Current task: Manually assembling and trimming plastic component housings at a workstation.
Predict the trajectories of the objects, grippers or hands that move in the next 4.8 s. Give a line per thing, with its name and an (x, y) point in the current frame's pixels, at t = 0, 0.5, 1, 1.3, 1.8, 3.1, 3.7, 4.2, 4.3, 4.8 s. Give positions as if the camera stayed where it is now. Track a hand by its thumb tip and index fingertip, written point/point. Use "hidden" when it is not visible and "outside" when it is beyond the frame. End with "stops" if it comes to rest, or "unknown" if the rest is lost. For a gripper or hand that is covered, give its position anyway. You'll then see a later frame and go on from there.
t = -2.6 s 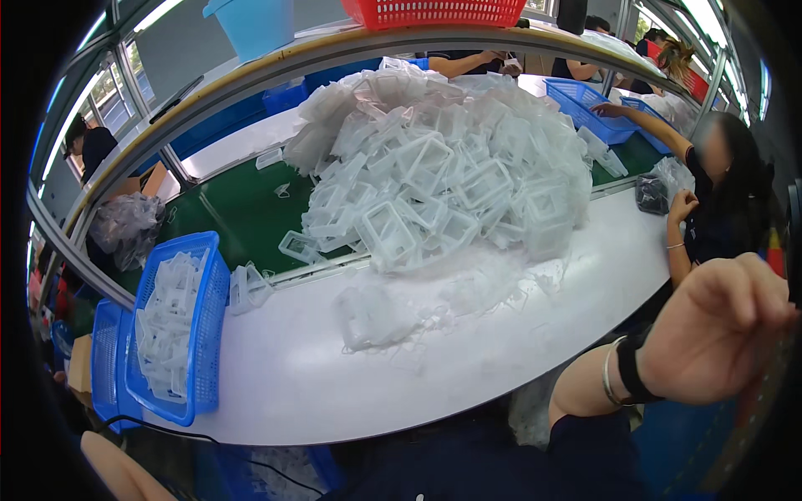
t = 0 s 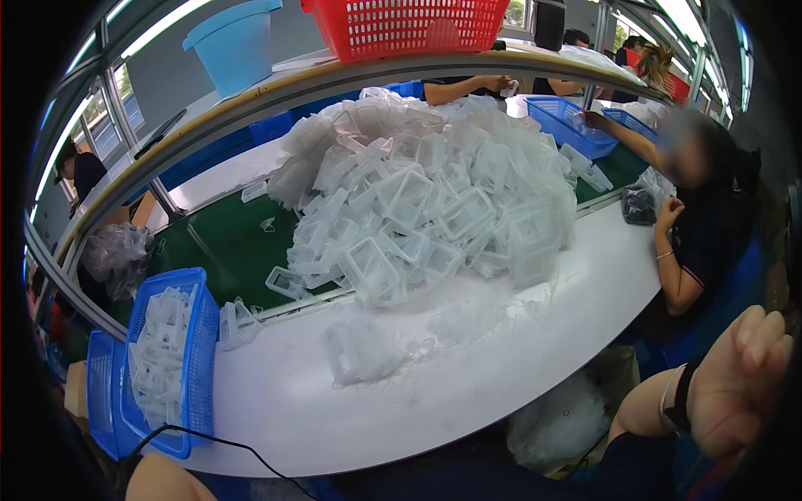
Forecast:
red craft knife: hidden (465, 330) (437, 347) (437, 328) (441, 344) (456, 333) (402, 348) (403, 365) (403, 365) (408, 393)
translucent plastic housing: hidden (374, 347) (368, 342) (364, 321) (357, 343) (317, 354) (363, 378) (354, 379) (354, 378) (364, 382)
right hand: (728, 330)/(755, 219) (435, 328)/(418, 323) (405, 348)/(399, 343) (411, 338)/(401, 342) (408, 347)/(405, 348) (434, 342)/(429, 342) (378, 372)/(375, 371) (363, 377)/(366, 370) (363, 378)/(366, 370) (376, 373)/(375, 356)

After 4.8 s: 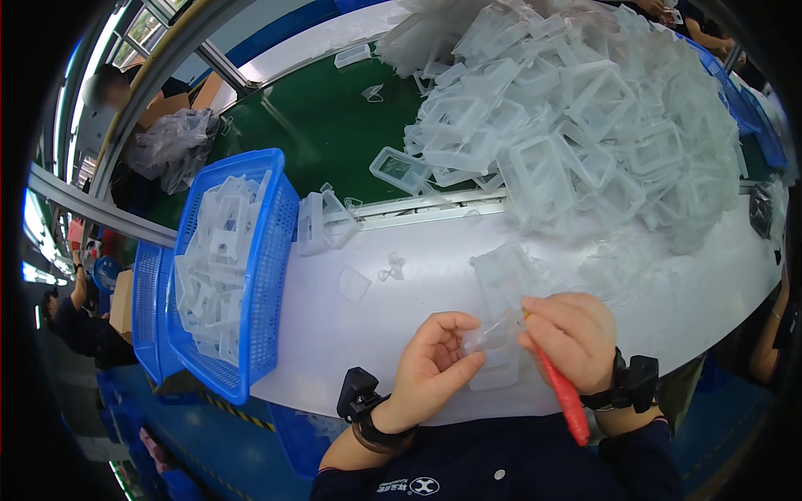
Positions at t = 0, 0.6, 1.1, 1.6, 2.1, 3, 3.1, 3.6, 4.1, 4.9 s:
red craft knife: (559, 386) (581, 388) (578, 339) (578, 339) (555, 383) (579, 365) (645, 325) (582, 330) (578, 364) (608, 310)
translucent plastic housing: (494, 351) (514, 347) (487, 330) (490, 332) (492, 332) (493, 364) (561, 337) (501, 353) (501, 387) (495, 371)
left hand: (481, 359)/(477, 323) (489, 362)/(496, 332) (491, 365)/(492, 332) (493, 364)/(495, 332) (490, 352)/(496, 323) (433, 328)/(435, 311) (384, 310)/(387, 299) (489, 367)/(497, 340) (484, 368)/(495, 351) (460, 365)/(466, 347)
right hand: (516, 344)/(527, 327) (518, 391)/(521, 368) (537, 352)/(525, 345) (534, 349)/(525, 337) (522, 339)/(529, 326) (547, 402)/(540, 393) (622, 360)/(609, 361) (552, 351)/(539, 349) (516, 370)/(517, 355) (557, 319)/(562, 304)

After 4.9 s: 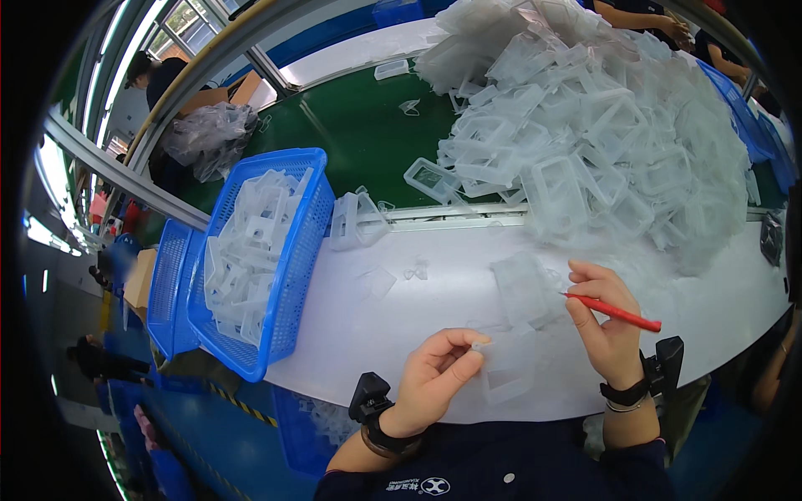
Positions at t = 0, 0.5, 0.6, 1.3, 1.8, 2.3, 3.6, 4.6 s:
red craft knife: (613, 312) (555, 370) (553, 388) (572, 332) (619, 293) (586, 300) (578, 367) (586, 349)
translucent plastic housing: (508, 364) (471, 364) (470, 351) (223, 282) hidden hidden hidden hidden
translucent plastic housing: (525, 288) (525, 288) (525, 288) (525, 288) (525, 288) (529, 300) (518, 319) (508, 344)
left hand: (476, 356)/(482, 341) (441, 362)/(440, 333) (436, 362)/(427, 337) (227, 291)/(213, 275) (468, 280)/(472, 259) (513, 313)/(504, 281) (501, 334)/(483, 295) (505, 368)/(497, 324)
right hand: (566, 318)/(571, 305) (517, 403)/(508, 396) (509, 394)/(508, 381) (530, 343)/(530, 340) (598, 282)/(588, 282) (549, 303)/(546, 301) (554, 330)/(561, 320) (533, 364)/(535, 351)

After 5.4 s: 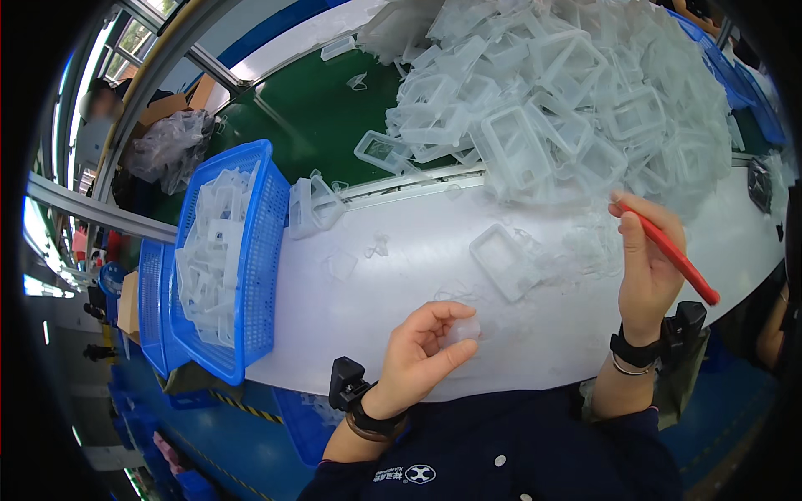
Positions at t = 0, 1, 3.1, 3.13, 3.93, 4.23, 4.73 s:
red craft knife: (667, 249) (564, 325) (556, 298) (556, 299) (559, 323) (623, 268) (529, 378)
translucent plastic housing: (462, 333) (486, 354) (480, 310) (480, 310) (480, 306) (468, 315) (437, 330)
left hand: (471, 346)/(468, 310) (477, 339)/(480, 323) (465, 360)/(465, 345) (464, 360)/(464, 344) (462, 356)/(464, 343) (431, 367)/(434, 355) (442, 365)/(443, 355)
right hand: (617, 226)/(625, 213) (500, 335)/(502, 322) (522, 322)/(512, 324) (520, 324)/(510, 325) (502, 352)/(498, 344) (588, 240)/(599, 234) (474, 405)/(471, 388)

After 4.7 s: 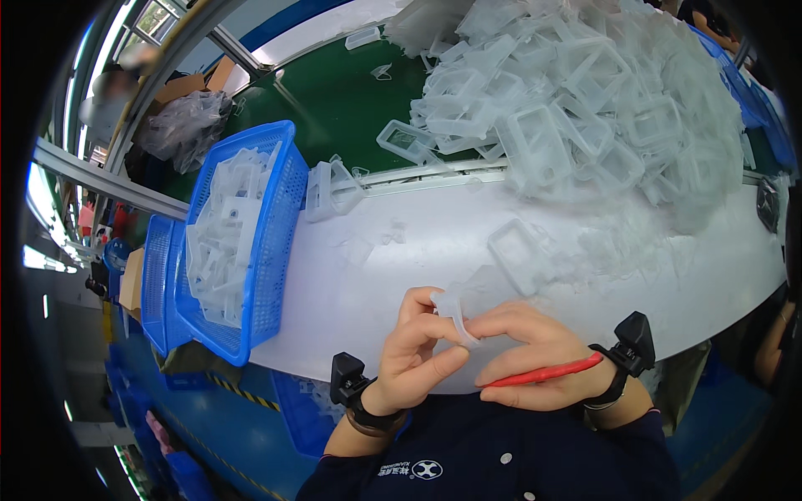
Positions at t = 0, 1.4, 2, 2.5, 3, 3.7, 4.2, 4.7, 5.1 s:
red craft knife: (546, 372) (566, 277) (578, 269) (597, 313) (569, 324) (602, 317) (581, 321) (614, 300) (578, 305)
translucent plastic housing: (318, 192) (313, 190) (517, 296) (496, 314) (494, 315) (506, 342) (507, 341) (497, 342) (499, 332)
left hand: (460, 354)/(463, 343) (331, 207)/(324, 205) (480, 305)/(462, 257) (478, 319)/(475, 275) (485, 326)/(480, 280) (497, 334)/(502, 313) (499, 336)/(501, 318) (489, 337)/(489, 319) (479, 313)/(472, 280)
right hand: (489, 396)/(488, 379) (529, 284)/(528, 284) (566, 280)/(549, 294) (544, 322)/(545, 307) (509, 326)/(517, 312) (549, 321)/(551, 309) (524, 328)/(527, 316) (557, 279)/(565, 263) (555, 338)/(540, 340)

